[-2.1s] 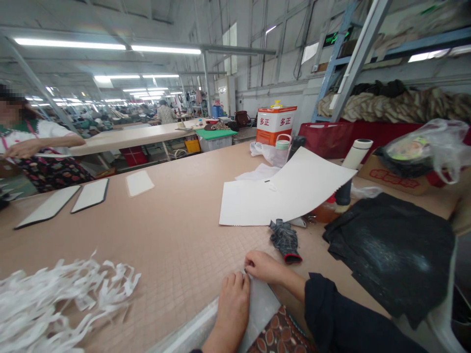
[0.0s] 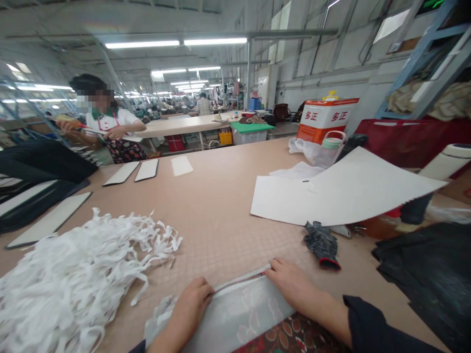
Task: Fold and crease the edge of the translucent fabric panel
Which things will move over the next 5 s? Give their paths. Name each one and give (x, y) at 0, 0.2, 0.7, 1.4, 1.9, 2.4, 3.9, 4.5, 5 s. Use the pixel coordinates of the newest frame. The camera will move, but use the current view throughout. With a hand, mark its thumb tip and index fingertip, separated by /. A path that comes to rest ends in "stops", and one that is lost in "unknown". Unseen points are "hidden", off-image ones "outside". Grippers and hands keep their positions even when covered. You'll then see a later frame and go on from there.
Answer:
translucent-backed patterned fabric panel: (239, 316) (231, 322) (238, 325) (216, 343) (217, 342) (217, 340) (213, 346) (216, 344) (218, 343)
left hand: (210, 297)/(216, 301) (208, 299)/(213, 303) (185, 320)/(190, 317) (158, 346)/(170, 335) (154, 348)/(163, 342) (156, 350)/(165, 341) (153, 337)/(145, 323) outside/(162, 328) (154, 349)/(165, 326)
right hand: (275, 277)/(270, 279) (247, 285)/(243, 287) (289, 279)/(275, 278) (227, 308)/(221, 313) (172, 333)/(168, 339) (192, 335)/(184, 334) (166, 317)/(157, 331) (163, 317)/(159, 325) (165, 313)/(160, 316)

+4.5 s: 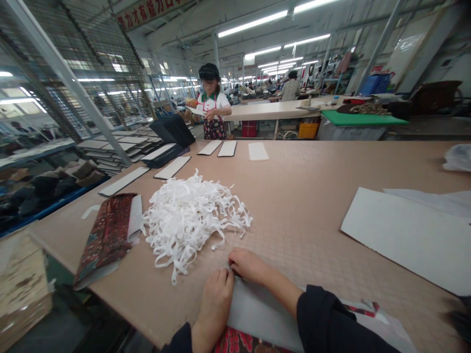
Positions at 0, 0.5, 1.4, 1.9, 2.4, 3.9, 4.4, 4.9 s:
translucent-backed patterned fabric panel: (278, 321) (280, 321) (277, 320) (291, 330) hidden hidden hidden hidden
translucent-backed patterned fabric panel: hidden hidden hidden (304, 298) (300, 319) stops
white fabric tape strip: hidden hidden hidden hidden hidden (246, 219) (348, 223) (278, 268)
left hand: (223, 283)/(232, 273) (226, 283)/(234, 273) (236, 279)/(241, 278) (255, 291)/(257, 289) unknown
right hand: (234, 266)/(230, 270) (236, 264)/(232, 264) (311, 301)/(302, 303) (343, 337)/(338, 338) (339, 318)/(324, 312) (245, 218)/(244, 221) (356, 228)/(359, 227) (305, 288)/(289, 274)

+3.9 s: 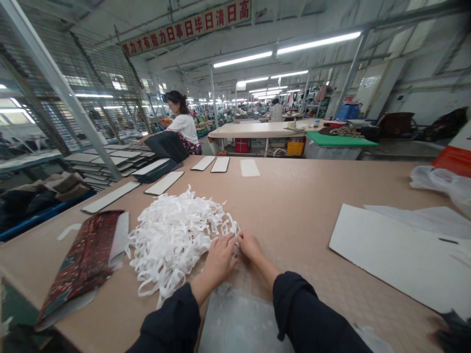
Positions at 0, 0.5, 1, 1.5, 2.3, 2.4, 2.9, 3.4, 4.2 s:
translucent-backed patterned fabric panel: (261, 326) (261, 326) (261, 326) (261, 326) (278, 352) (278, 352) (281, 348) (289, 350) (320, 351)
white fabric tape strip: (238, 238) (335, 241) (271, 292) (278, 316) (264, 309) (265, 310) (268, 308) (276, 308) (279, 304)
left hand: (235, 260)/(238, 241) (230, 245)/(233, 232) (275, 280)/(276, 290) (239, 300)/(235, 304) (220, 300)/(220, 305) (220, 300)/(220, 306) (221, 303)/(227, 300) (232, 312)/(247, 303) (290, 327)/(303, 316)
right hand: (238, 237)/(237, 240) (342, 246)/(345, 245) (297, 314)/(281, 298) (334, 338)/(326, 338) (312, 324)/(309, 329) (311, 324)/(309, 329) (312, 322)/(312, 330) (313, 317)/(310, 322) (380, 334)/(369, 326)

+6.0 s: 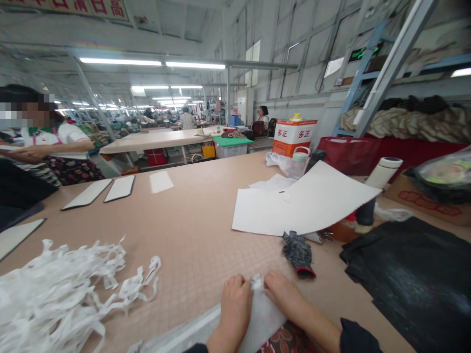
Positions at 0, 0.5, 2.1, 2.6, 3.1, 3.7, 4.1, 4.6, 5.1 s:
translucent-backed patterned fabric panel: (228, 324) (242, 319) hidden hidden (235, 323) outside outside outside outside
left hand: (248, 291)/(252, 291) (251, 286)/(253, 288) (260, 280)/(260, 270) (268, 200)/(272, 204) (213, 324)/(218, 322) (188, 339)/(195, 338) (196, 329)/(202, 332) (188, 340)/(194, 344) outside
right hand: (271, 289)/(266, 290) (266, 283)/(261, 276) (251, 272)/(251, 267) unknown

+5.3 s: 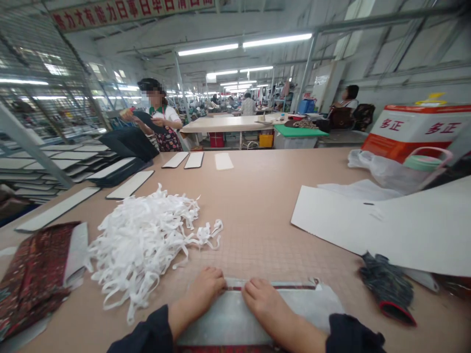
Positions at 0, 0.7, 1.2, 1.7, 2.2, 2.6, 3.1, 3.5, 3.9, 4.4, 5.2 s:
left hand: (225, 288)/(224, 292) (206, 301)/(211, 296) (196, 304)/(203, 300) (196, 301)/(205, 298) (194, 299)/(199, 291) (194, 295)/(192, 286) (194, 290)/(191, 283) (192, 300)/(200, 298) (193, 302)/(203, 290) (194, 300)/(202, 295) (200, 294)/(208, 287)
right hand: (246, 301)/(245, 299) (229, 302)/(226, 303) (210, 300)/(205, 299) (241, 307)/(235, 302) (235, 291)/(227, 297) (222, 295)/(216, 298) (208, 284)/(199, 287) (204, 281)/(199, 288) (203, 282)/(199, 286) (204, 288)/(200, 297) (276, 295)/(270, 296)

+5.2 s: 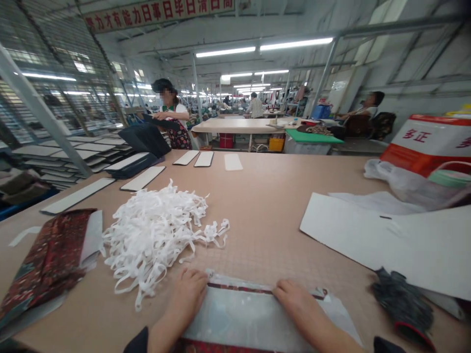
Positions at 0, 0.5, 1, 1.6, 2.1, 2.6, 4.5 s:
translucent-backed patterned fabric panel: (250, 318) (262, 335) hidden hidden hidden hidden hidden
translucent-backed patterned fabric panel: hidden (263, 300) (268, 313) (268, 312) (252, 305) stops
white fabric tape strip: hidden hidden hidden hidden (219, 230) (268, 259) (254, 293)
left hand: (205, 288)/(212, 283) (232, 327)/(231, 331) (252, 324)/(256, 323) (215, 291)/(219, 290) (210, 256)/(217, 248) (207, 240)/(215, 232) (204, 289)/(201, 291)
right hand: (281, 299)/(274, 299) (321, 343)/(310, 340) (284, 295)/(277, 296) (338, 309)/(323, 307) (220, 256)/(216, 255) (302, 260)/(299, 263) (304, 301)/(302, 305)

